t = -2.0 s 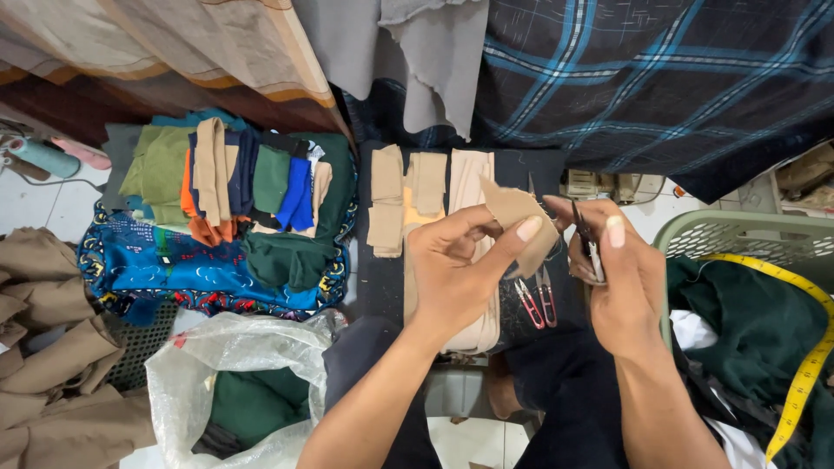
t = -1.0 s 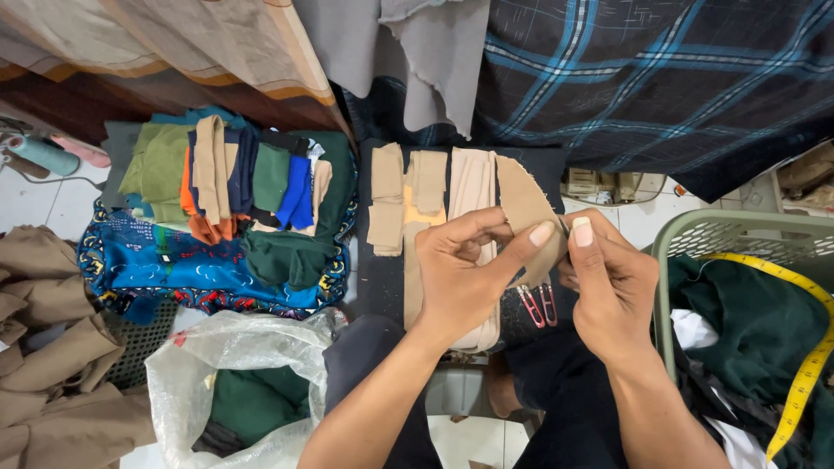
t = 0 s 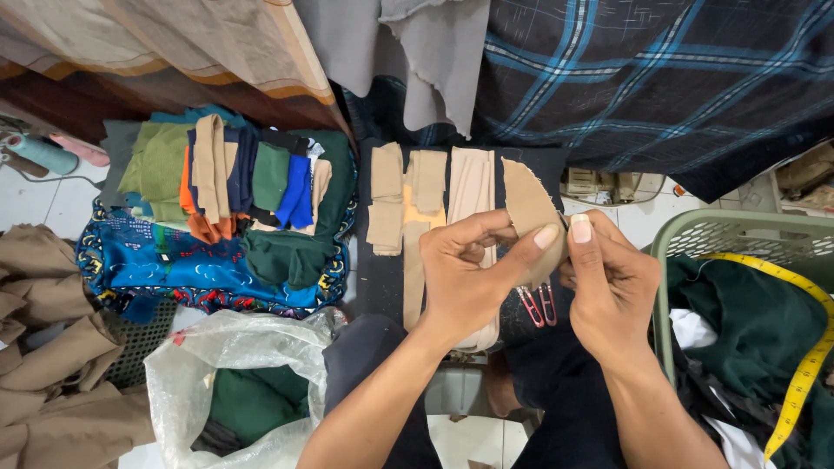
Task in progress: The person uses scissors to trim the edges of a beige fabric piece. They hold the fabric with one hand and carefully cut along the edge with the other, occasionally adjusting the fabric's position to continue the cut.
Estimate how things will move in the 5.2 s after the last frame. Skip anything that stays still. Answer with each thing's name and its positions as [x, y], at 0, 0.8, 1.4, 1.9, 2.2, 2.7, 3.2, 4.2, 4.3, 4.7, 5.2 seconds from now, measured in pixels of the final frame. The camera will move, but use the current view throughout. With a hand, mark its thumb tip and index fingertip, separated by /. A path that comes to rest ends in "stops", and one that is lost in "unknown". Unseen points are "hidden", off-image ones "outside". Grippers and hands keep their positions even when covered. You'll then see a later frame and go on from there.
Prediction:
black-bladed thread snips: [567, 229] [585, 243] [566, 241] [563, 236] [561, 233] [564, 234] [562, 230] [563, 230] [568, 227] [597, 244] [591, 246]
left hand: [539, 240]/[524, 227] [540, 225]/[525, 218] [537, 234]/[528, 208] [534, 230]/[522, 211] [535, 228]/[517, 211] [538, 230]/[518, 217] [535, 233]/[517, 223] [541, 234]/[521, 224] [539, 237]/[521, 219] [536, 229]/[531, 222] [523, 223]/[509, 213]
right hand: [584, 227]/[547, 234] [548, 244]/[549, 228] [577, 239]/[551, 276] [576, 233]/[571, 286] [570, 228]/[545, 272] [577, 232]/[545, 238] [577, 234]/[548, 232] [580, 224]/[539, 256] [587, 222]/[550, 261] [556, 230]/[560, 232] [550, 231]/[556, 237]

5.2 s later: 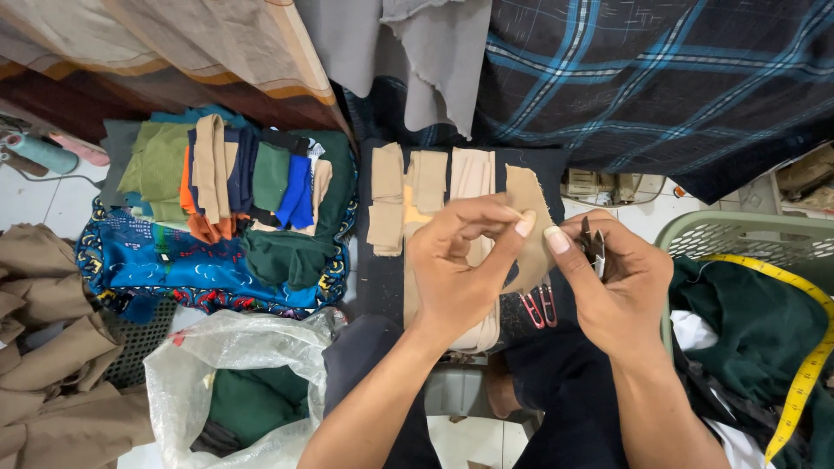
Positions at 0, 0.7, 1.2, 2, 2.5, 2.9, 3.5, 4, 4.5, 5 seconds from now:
black-bladed thread snips: [593, 248] [569, 236] [565, 235] [566, 232] [566, 230] [566, 228] [565, 228] [566, 227] [571, 226] [569, 220]
left hand: [525, 225]/[511, 214] [542, 245]/[521, 200] [544, 248]/[524, 201] [552, 245]/[531, 199] [551, 244]/[532, 199] [550, 246]/[531, 202] [550, 247]/[531, 202] [550, 245]/[533, 203] [552, 246]/[533, 202] [554, 244]/[540, 199]
right hand: [552, 232]/[557, 238] [589, 232]/[551, 239] [576, 236]/[549, 228] [578, 237]/[553, 235] [578, 233]/[555, 231] [578, 235]/[557, 230] [577, 231]/[549, 235] [578, 229]/[553, 230] [584, 226]/[554, 242] [577, 218]/[553, 245]

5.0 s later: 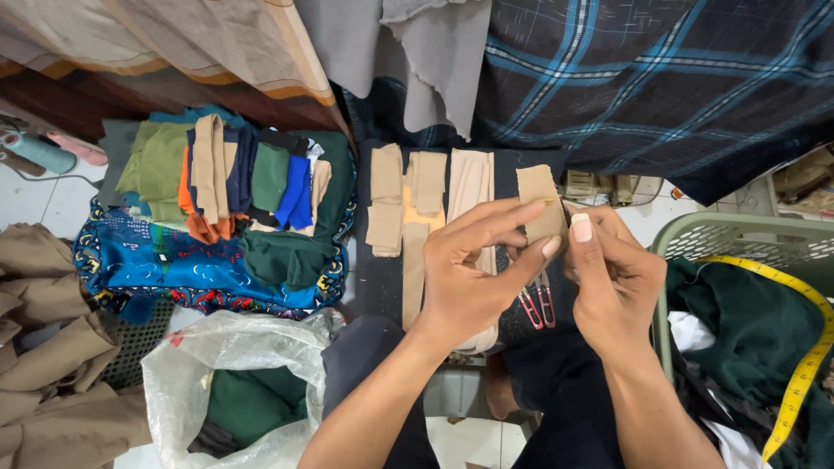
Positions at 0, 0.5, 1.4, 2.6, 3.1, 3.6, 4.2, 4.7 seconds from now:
black-bladed thread snips: [568, 220] [571, 216] [576, 213] [589, 227] [606, 238] [614, 231] [566, 231] [564, 230]
left hand: [553, 244]/[539, 199] [556, 244]/[543, 202] [563, 246]/[549, 204] [551, 242]/[534, 196] [550, 246]/[535, 196] [553, 248]/[538, 199] [542, 242]/[518, 190] [548, 240]/[522, 193]
right hand: [576, 219]/[552, 246] [579, 222]/[559, 218] [583, 223]/[570, 212] [577, 230]/[563, 229] [569, 224]/[565, 232] [582, 213]/[570, 229] [583, 227]/[558, 269] [577, 226]/[548, 257]

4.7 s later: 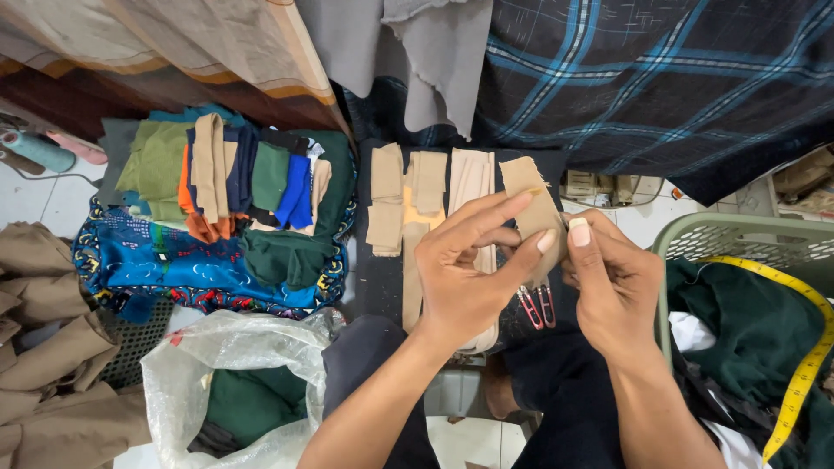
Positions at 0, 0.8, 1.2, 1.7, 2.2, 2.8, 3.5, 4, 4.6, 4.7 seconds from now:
black-bladed thread snips: [566, 231] [565, 228] [566, 226] [568, 225] [574, 218] stops
left hand: [550, 241]/[524, 194] [550, 241]/[524, 195] [549, 241]/[524, 195] [549, 240]/[525, 196] [558, 245]/[536, 198] stops
right hand: [579, 226]/[549, 257] [581, 227]/[549, 235] [581, 226]/[548, 234] [581, 223]/[548, 236] [586, 220]/[555, 267] [585, 221]/[553, 258] [585, 222]/[558, 236] [586, 222]/[552, 262] [585, 221]/[551, 254] [586, 222]/[552, 253]

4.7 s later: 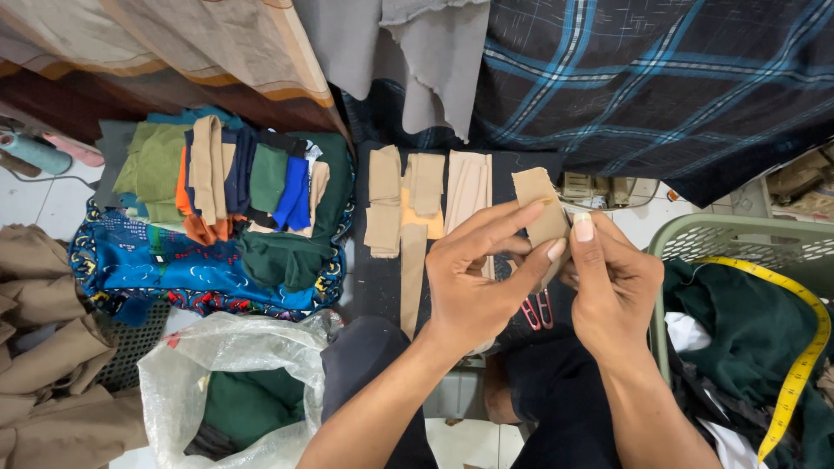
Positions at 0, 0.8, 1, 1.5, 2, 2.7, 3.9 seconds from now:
right hand: [582, 223]/[549, 253] [588, 223]/[550, 245] [589, 222]/[555, 261] [580, 219]/[552, 272] [583, 217]/[551, 264] [586, 220]/[553, 235] [585, 218]/[578, 277]

